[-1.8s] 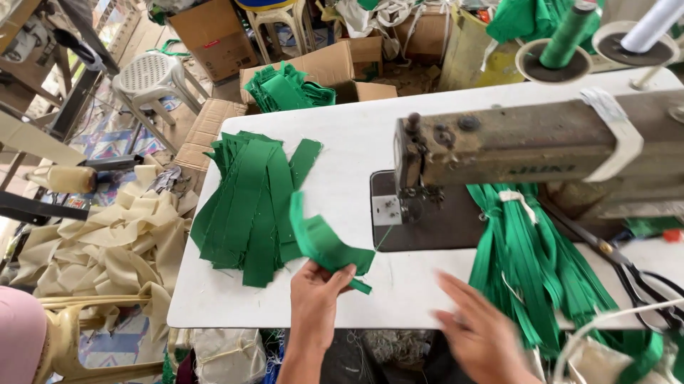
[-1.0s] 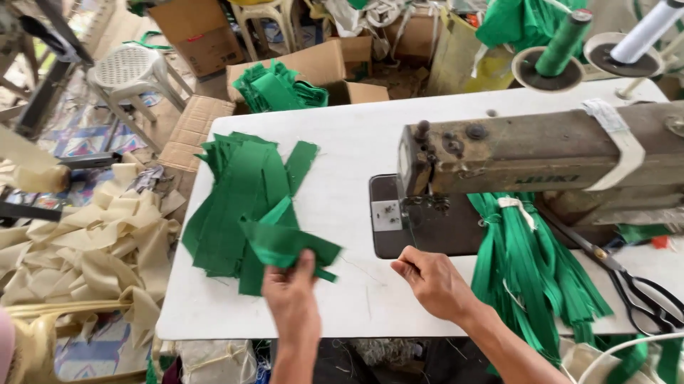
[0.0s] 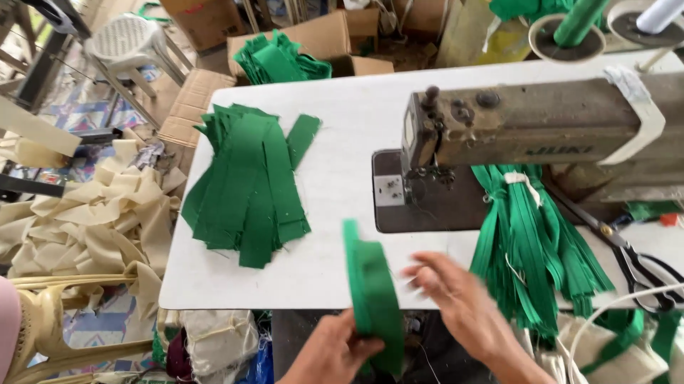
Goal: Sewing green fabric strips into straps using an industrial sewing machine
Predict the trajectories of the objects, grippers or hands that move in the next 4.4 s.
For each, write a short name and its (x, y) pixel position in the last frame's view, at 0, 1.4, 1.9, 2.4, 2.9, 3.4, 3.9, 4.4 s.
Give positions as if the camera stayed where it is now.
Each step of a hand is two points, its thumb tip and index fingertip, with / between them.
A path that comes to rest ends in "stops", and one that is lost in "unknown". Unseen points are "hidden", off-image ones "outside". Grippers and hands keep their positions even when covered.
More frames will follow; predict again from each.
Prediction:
green zipper with attached fabric strip: (372, 299) (332, 294) (336, 283) (338, 281) (338, 273) (352, 272) (353, 271) (348, 269)
green fabric strip: hidden hidden (274, 185) (280, 190) (376, 224) (384, 249) (387, 256) (380, 266)
left hand: (383, 340)/(384, 312) (304, 225)/(299, 229) (345, 265)/(341, 247) (343, 270)/(338, 252) (343, 252)/(337, 237) (366, 246)/(345, 220) (351, 231)/(336, 213) (353, 218)/(344, 217)
right hand: (419, 271)/(408, 260) (351, 331)/(340, 335) (352, 254)/(353, 249) (287, 197)/(294, 205) (409, 279)/(408, 279) (418, 212)/(429, 208) (374, 236)/(391, 212) (372, 245)/(382, 226)

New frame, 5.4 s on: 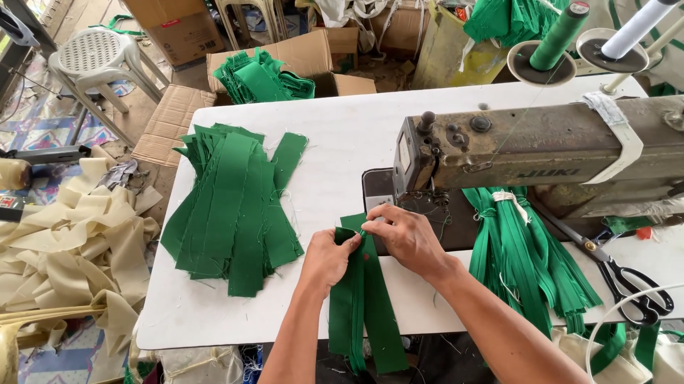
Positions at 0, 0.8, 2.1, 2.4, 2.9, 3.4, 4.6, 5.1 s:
green zipper with attached fabric strip: (347, 299) (359, 295) (365, 297) (364, 298) (363, 301) (361, 301) (399, 282) (400, 282)
green fabric strip: (377, 293) (383, 296) (386, 299) (385, 299) (386, 302) (385, 302) (420, 295) (419, 290)
left hand: (362, 239)/(362, 243) (352, 231)/(348, 239) (354, 234)/(329, 217) (352, 235)/(341, 224) (353, 234)/(351, 232) (348, 243)/(355, 226) (398, 236)/(400, 224) (396, 238)/(401, 224)
right hand: (376, 226)/(365, 229) (372, 222)/(373, 234) (366, 224)/(359, 214) (367, 226)/(364, 230) (375, 234)/(370, 240) (380, 254)/(362, 233) (413, 251)/(407, 220) (419, 233)/(408, 214)

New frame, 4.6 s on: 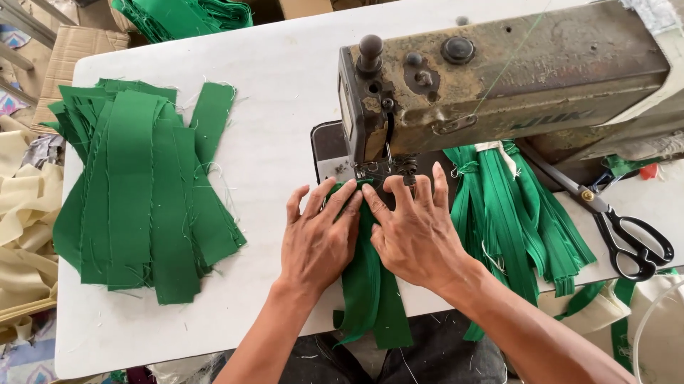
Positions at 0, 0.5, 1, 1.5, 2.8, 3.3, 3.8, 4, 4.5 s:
green zipper with attached fabric strip: (362, 267) (364, 265) (365, 263) (364, 257) (368, 239) (366, 241) (362, 243) stops
green fabric strip: (388, 279) (387, 272) (388, 269) (387, 265) (387, 245) stops
left hand: (356, 210)/(358, 195) (355, 213)/(360, 194) (354, 202)/(359, 183) (357, 201)/(361, 182) (358, 199)/(358, 180) (355, 194)/(356, 178) (358, 201)/(359, 185) stops
right hand: (378, 225)/(368, 188) (384, 201)/(370, 178) (396, 192)/(381, 173) (396, 185)/(383, 172) (403, 191)/(387, 176) (404, 188)/(396, 186) (593, 185)/(632, 148) (581, 191)/(640, 146) (576, 195)/(643, 147)

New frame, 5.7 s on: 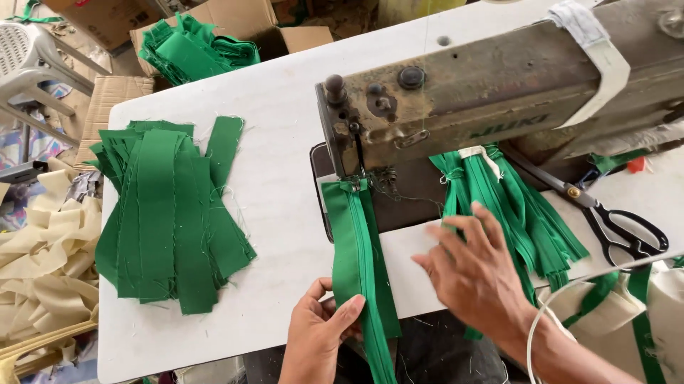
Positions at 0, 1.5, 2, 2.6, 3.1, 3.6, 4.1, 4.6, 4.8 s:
green zipper with attached fabric strip: (357, 267) (369, 276) (361, 262) (356, 251) (361, 242) (362, 230) (366, 231) (364, 227) (358, 225)
green fabric strip: (383, 272) (375, 336) (362, 333) (359, 315) (363, 291) (364, 283) (365, 283) (365, 283) (361, 278)
left hand: (360, 297)/(351, 292) (365, 277)/(334, 286) (346, 225)/(349, 202) (340, 211)/(344, 189) (341, 199)/(343, 193) (358, 243)/(361, 229) (359, 228)/(353, 201) (358, 230)/(354, 202) (355, 225)/(352, 197)
right hand: (411, 276)/(413, 261) (403, 324)/(388, 317) (386, 324)/(383, 325) (385, 310)/(376, 303) (395, 287)/(374, 278) (392, 276)/(383, 267) (394, 275)/(396, 282) (391, 280)/(375, 256) (393, 280)/(372, 248)

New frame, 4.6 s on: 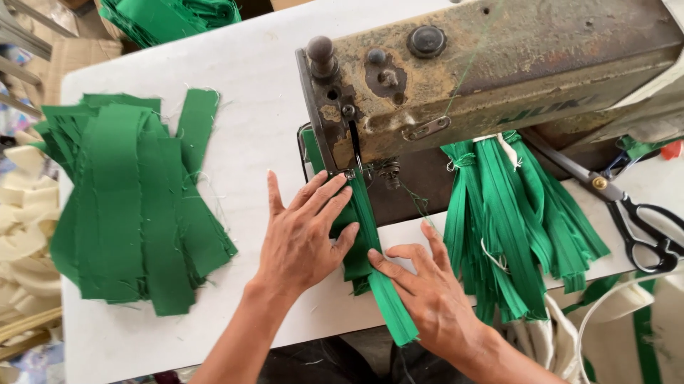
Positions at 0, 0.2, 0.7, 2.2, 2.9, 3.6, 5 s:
green zipper with attached fabric strip: (361, 222) (354, 219) (347, 208) (345, 187) (338, 183) (339, 186) (327, 168)
left hand: (354, 224)/(349, 191) (350, 218)/(346, 185) (360, 265)/(363, 236) (341, 210)/(350, 201) (353, 233)/(358, 214) (348, 212)/(355, 211) (345, 228)/(351, 174)
right hand: (392, 285)/(373, 255) (394, 284)/(370, 246) (390, 266)/(383, 262) (372, 234)/(370, 230) (374, 225)/(368, 232) (382, 216)/(375, 213) (370, 199)/(365, 208)

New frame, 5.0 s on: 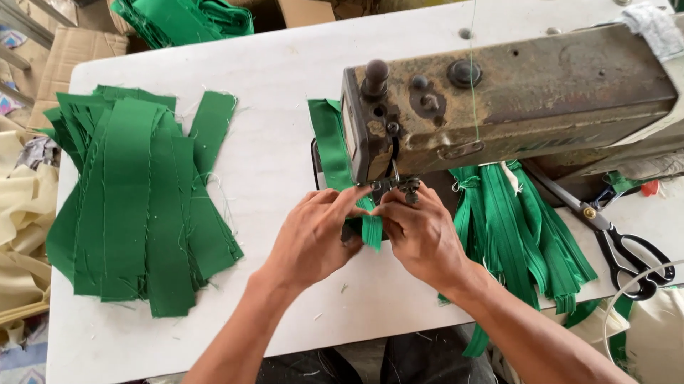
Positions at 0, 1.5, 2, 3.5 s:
green zipper with attached fabric strip: (344, 179) (351, 194) (352, 191) (354, 180)
left hand: (357, 238)/(368, 187) (367, 236)/(367, 236) (358, 240)/(367, 235) (338, 217)/(355, 199)
right hand: (382, 212)/(377, 220) (380, 228)/(381, 236) (389, 245)/(378, 228) (405, 238)/(403, 194)

